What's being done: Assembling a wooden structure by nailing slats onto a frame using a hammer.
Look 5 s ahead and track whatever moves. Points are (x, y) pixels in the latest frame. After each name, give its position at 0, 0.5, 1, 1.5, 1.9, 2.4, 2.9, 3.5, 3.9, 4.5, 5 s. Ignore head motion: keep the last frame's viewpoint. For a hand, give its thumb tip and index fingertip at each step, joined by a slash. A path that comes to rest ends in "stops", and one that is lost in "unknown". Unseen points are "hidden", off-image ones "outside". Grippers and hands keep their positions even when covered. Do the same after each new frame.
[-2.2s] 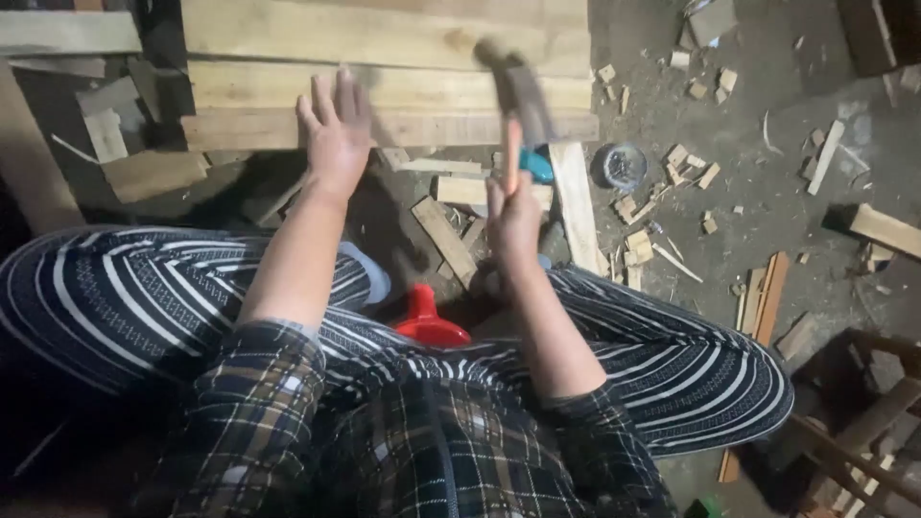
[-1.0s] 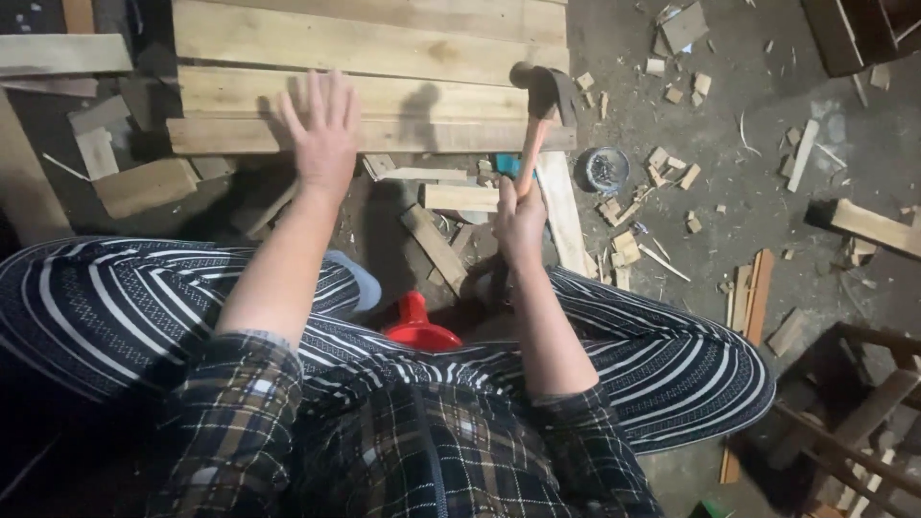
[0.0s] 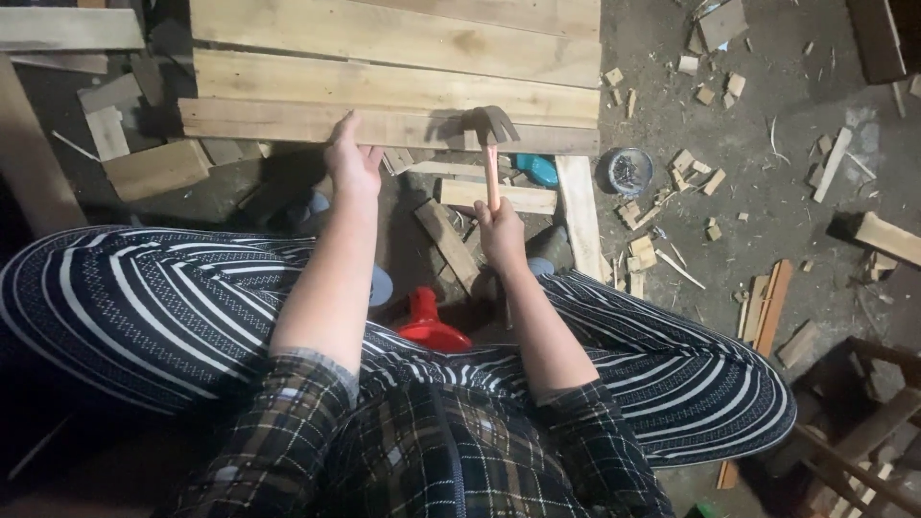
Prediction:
claw hammer: (492, 181) (497, 176) (494, 172) (500, 171) (498, 162) (535, 152) (567, 149) (595, 178) (612, 201) (629, 249) (611, 257)
wooden slat panel: (394, 58) (397, 57) (395, 58) (396, 58) (405, 53) (407, 43) (410, 42) (413, 46) (411, 45) (412, 56) (410, 60)
left hand: (352, 104)/(345, 108) (359, 95)/(350, 103) (356, 95)/(351, 105) (359, 92)/(349, 104) (363, 100)/(365, 100) (368, 93)/(367, 108) (367, 89)/(365, 106) (390, 88)/(371, 99) (431, 117)/(403, 124) (411, 104)/(402, 109) (409, 115)/(405, 118)
right hand: (474, 201)/(486, 216) (477, 199)/(488, 213) (475, 198)/(486, 212) (477, 198)/(485, 209) (483, 208)/(490, 208) (486, 180)/(496, 168) (509, 177)/(516, 184) (520, 190)/(513, 197) (553, 210)/(547, 219) (601, 247)/(604, 256) (546, 186)/(590, 169)

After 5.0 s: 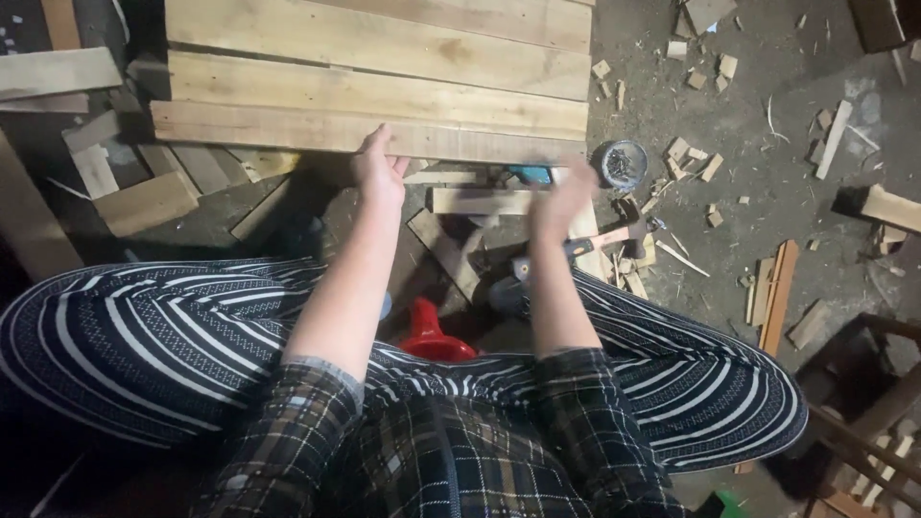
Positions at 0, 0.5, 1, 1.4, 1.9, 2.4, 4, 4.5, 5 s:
wooden slat panel: (377, 66) (381, 56) (356, 39) (352, 30) outside (712, 84) (348, 69) (348, 49) (363, 44)
left hand: (382, 123)/(378, 125) (379, 116)/(374, 121) (393, 103)/(378, 112) (379, 84)/(366, 94) (410, 104)/(426, 107) (483, 136)/(489, 157) unknown
right hand: (528, 181)/(571, 161) (429, 154)/(424, 115) (433, 138)/(431, 99) (428, 118)/(415, 74) outside outside (456, 117)/(471, 111) (423, 112)/(425, 101) (433, 122)/(434, 102)

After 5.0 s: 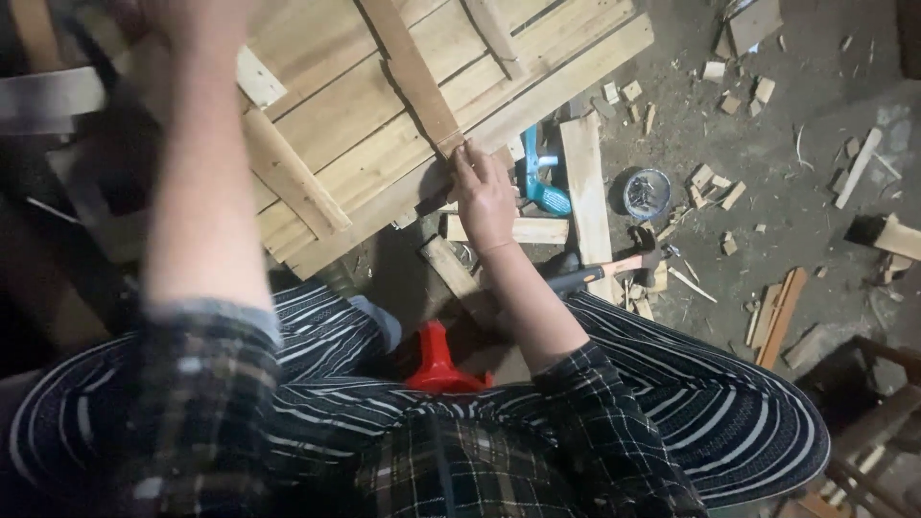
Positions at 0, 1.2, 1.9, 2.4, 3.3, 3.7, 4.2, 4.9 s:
claw hammer: (602, 270) (602, 270) (605, 260) (486, 207) (519, 211) (636, 251) (601, 278) (585, 293)
wooden slat panel: (389, 94) (375, 122) (366, 117) (354, 112) (382, 116) (400, 121) (400, 113) (402, 141)
left hand: outside (424, 158)/(435, 135) (417, 160)/(429, 134) (422, 157)/(429, 131) (423, 167)/(437, 139) (439, 202)/(428, 134) (429, 197)/(421, 140) (400, 149)/(404, 146)
right hand: (455, 171)/(457, 152) (548, 195)/(561, 163) (620, 250)/(662, 248) (476, 240)/(490, 191) (503, 218)/(525, 177) (629, 234)/(670, 212) (593, 267)/(629, 267) (482, 217)/(483, 184)

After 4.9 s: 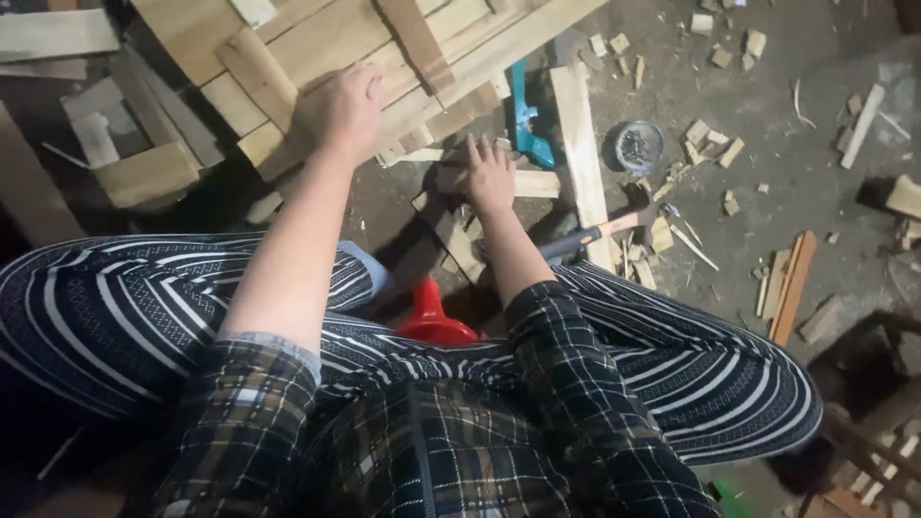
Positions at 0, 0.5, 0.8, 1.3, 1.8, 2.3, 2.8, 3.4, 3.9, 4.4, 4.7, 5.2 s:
wooden slat panel: (360, 36) (352, 43) (340, 33) (327, 23) (348, 24) stops
thin pale wood strip: (429, 155) (438, 171) (393, 123) (303, 82) (316, 89) (320, 94) (313, 97) (307, 100) (301, 96) stops
left hand: (378, 83)/(384, 80) (277, 79)/(273, 81) (290, 101)/(287, 76) (316, 108)/(314, 82) (341, 115)/(316, 79) (341, 122)/(316, 87) (329, 125)/(304, 85) (326, 125)/(299, 86) (343, 156)/(282, 77) (346, 160)/(280, 72) (343, 162)/(278, 73) (337, 159)/(278, 79)
right hand: (472, 169)/(473, 133) (489, 183)/(489, 186) (442, 173)/(439, 163) (344, 132)/(340, 118) (385, 136)/(380, 118) (574, 155)/(574, 141) (643, 178)/(646, 174) (620, 181)/(621, 155) (615, 167)/(624, 165) (617, 169)/(621, 166) (623, 170)/(620, 166) (612, 177)/(617, 172)

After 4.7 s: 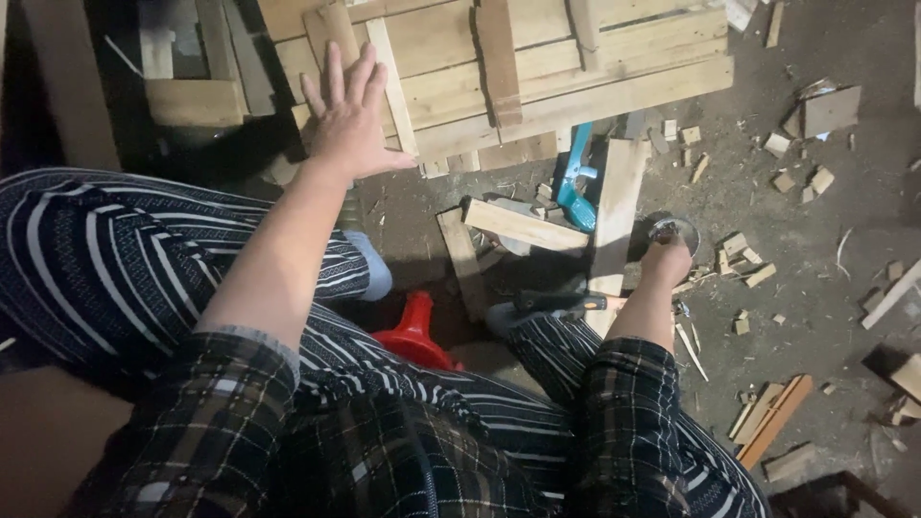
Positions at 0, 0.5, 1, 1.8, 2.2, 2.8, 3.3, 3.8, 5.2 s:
round tub of nails: (672, 237) (672, 237) (672, 237) (672, 237) (672, 237) (672, 237) (672, 237) (672, 237) (707, 232)
left hand: (410, 163)/(379, 63) (406, 159)/(377, 69) (406, 159)/(374, 70) (404, 159)/(368, 72) (430, 144)/(395, 63) (383, 86)/(396, 79) (398, 80)/(375, 26) (400, 76)/(400, 59) (384, 71)/(384, 55)
right hand: (659, 247)/(657, 243) (647, 250)/(652, 247) (647, 249)/(649, 242) (667, 252)/(662, 231) (660, 214)/(665, 210) (407, 81)/(421, 65) (428, 62)/(438, 56) (421, 73)/(424, 61) (683, 229)/(758, 230)

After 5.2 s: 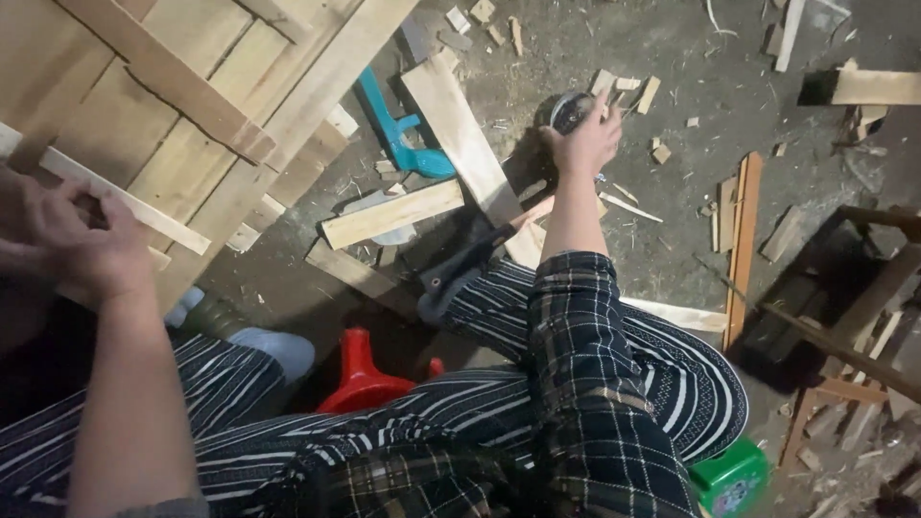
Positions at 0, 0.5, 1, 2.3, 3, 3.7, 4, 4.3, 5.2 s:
thin pale wood strip: (127, 200) (132, 201) (136, 200) (132, 197) (162, 203) (157, 194) (161, 190) (155, 197) (147, 195)
left hand: (107, 202)/(88, 190) (114, 199)/(99, 193) (114, 199)/(101, 190) (114, 196)/(112, 194) (157, 197)/(57, 168) (145, 181)/(129, 187) (149, 191)/(128, 182) (170, 207)/(139, 188) (152, 194)/(163, 200)
right hand: (543, 132)/(608, 90) (507, 131)/(510, 128) (551, 119)/(552, 116) (524, 126)/(537, 98) (203, 172)/(205, 160) (127, 190)/(125, 178) (132, 181)/(136, 176) (162, 191)/(140, 179) (158, 194)/(165, 191)

